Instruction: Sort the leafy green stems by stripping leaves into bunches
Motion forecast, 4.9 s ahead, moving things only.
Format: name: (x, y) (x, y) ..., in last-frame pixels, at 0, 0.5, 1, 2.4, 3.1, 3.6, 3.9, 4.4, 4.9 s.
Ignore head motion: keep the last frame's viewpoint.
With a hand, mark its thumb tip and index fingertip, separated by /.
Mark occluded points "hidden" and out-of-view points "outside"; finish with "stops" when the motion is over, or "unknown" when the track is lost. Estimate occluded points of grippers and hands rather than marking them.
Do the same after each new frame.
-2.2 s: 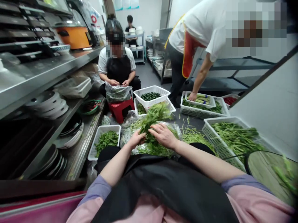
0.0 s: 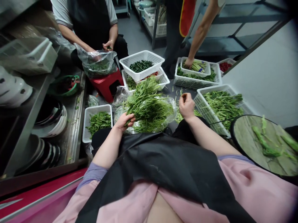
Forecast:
right hand: (181, 97)/(180, 96) (165, 111)/(159, 107) (152, 100)/(150, 100) (157, 108)/(159, 107) (182, 87)/(181, 89) (168, 103)/(166, 102) (170, 98)/(173, 102) (160, 112)/(159, 115) (158, 107)/(161, 110)

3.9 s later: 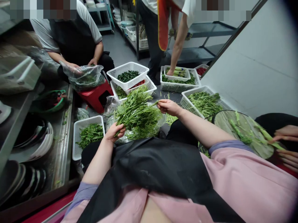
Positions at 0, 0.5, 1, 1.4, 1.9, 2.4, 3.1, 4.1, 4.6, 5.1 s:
left hand: (125, 125)/(121, 128) (124, 125)/(120, 127) (125, 125)/(121, 128) (128, 125)/(124, 128) (132, 124)/(128, 125) (130, 125)/(127, 126) (131, 125)/(128, 125) (131, 125)/(128, 127) (132, 125)/(128, 126) (131, 122)/(131, 121)
right hand: (156, 104)/(159, 108) (150, 118)/(150, 121) (148, 114)/(151, 116) (147, 112)/(146, 111) (153, 115)/(153, 116) (160, 103)/(155, 105) (149, 114)/(150, 115) (149, 109)/(147, 109) (143, 116)/(143, 117) (140, 127)/(141, 128)

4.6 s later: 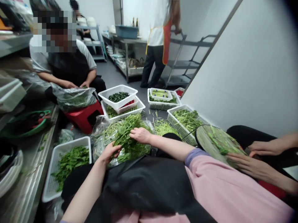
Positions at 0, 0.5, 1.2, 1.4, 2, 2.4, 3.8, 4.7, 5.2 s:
bunch of leafy green stems: (125, 130) (118, 125) (116, 125) (117, 127) (123, 129) (117, 127) (106, 122) (101, 120) (105, 119)
left hand: (121, 146)/(117, 148) (121, 142)/(121, 142) (119, 142)/(117, 146) (120, 143)/(120, 146) (120, 146)/(118, 148) (119, 141)/(114, 144) (108, 142)/(105, 146) (105, 144)/(105, 145) (108, 143)/(107, 145)
right hand: (133, 136)/(132, 137) (130, 148)/(131, 149) (133, 139)/(135, 140) (126, 143)/(126, 142) (131, 129)/(128, 125) (132, 132)/(133, 132) (139, 139)/(141, 137) (139, 140)/(139, 139) (138, 136)/(134, 132)

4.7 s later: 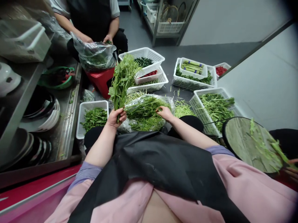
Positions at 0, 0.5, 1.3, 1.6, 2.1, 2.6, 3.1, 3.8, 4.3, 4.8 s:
bunch of leafy green stems: (123, 82) (127, 81) (126, 79) (127, 81) (130, 82) (132, 85) (133, 86) (139, 95) (134, 94) (138, 94)
small bunch of thin green stems: (143, 108) (142, 109) (141, 108) (143, 107) (141, 108) (143, 108) (148, 109) (149, 107) (146, 107) (152, 108)
left hand: (125, 109)/(124, 109) (127, 108)/(126, 109) (127, 106)/(126, 108) (127, 108)/(127, 109) (128, 108)/(129, 109) (129, 109)/(128, 110) (130, 111)/(129, 111) (135, 111)/(132, 113) (134, 111)/(133, 111) (137, 115)/(134, 114)
right hand: (156, 113)/(156, 112) (156, 109)/(152, 104) (154, 117)/(152, 116) (153, 111)/(150, 107) (147, 111)/(146, 108) (151, 111)/(151, 111) (160, 104)/(161, 105) (146, 115)/(148, 116) (154, 111)/(157, 114) (158, 101)/(158, 105)

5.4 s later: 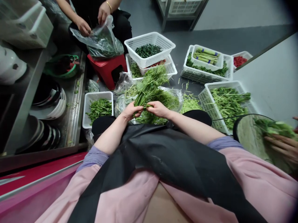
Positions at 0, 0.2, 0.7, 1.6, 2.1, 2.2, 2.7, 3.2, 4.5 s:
bunch of leafy green stems: (149, 87) (148, 82) (150, 90) (149, 93) (149, 91) (149, 89) (150, 91) (142, 84) (140, 88)
left hand: (145, 108)/(140, 107) (148, 107)/(143, 106) (145, 108)/(141, 107) (143, 108)/(140, 108) (144, 107)/(140, 106) (145, 108)/(140, 106) (143, 107)/(140, 107) (136, 104)/(133, 104) (131, 108)/(128, 107)
right hand: (147, 109)/(149, 112) (147, 106)/(148, 110) (172, 95)/(170, 99) (150, 106)/(152, 108) (150, 102)/(155, 103) (150, 102)/(156, 103) (162, 92)/(168, 97) (172, 106)/(169, 102) unknown

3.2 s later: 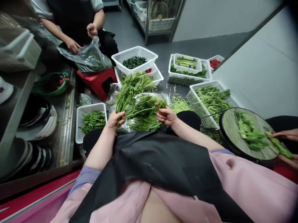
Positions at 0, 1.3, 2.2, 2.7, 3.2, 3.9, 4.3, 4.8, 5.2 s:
bunch of leafy green stems: (129, 94) (128, 97) (122, 89) (125, 92) (120, 91) (124, 93) (129, 94) (133, 95) (136, 98)
small bunch of thin green stems: (145, 108) (149, 108) (144, 108) (145, 107) (139, 107) (139, 107) (144, 108) hidden hidden
left hand: (126, 113)/(125, 113) (122, 117)/(120, 116) (121, 115)/(119, 113) (123, 116)/(121, 114) (121, 113)/(120, 112) (124, 114)/(122, 113) (128, 115)/(125, 114) (131, 114)/(127, 113) (134, 115)/(129, 113)

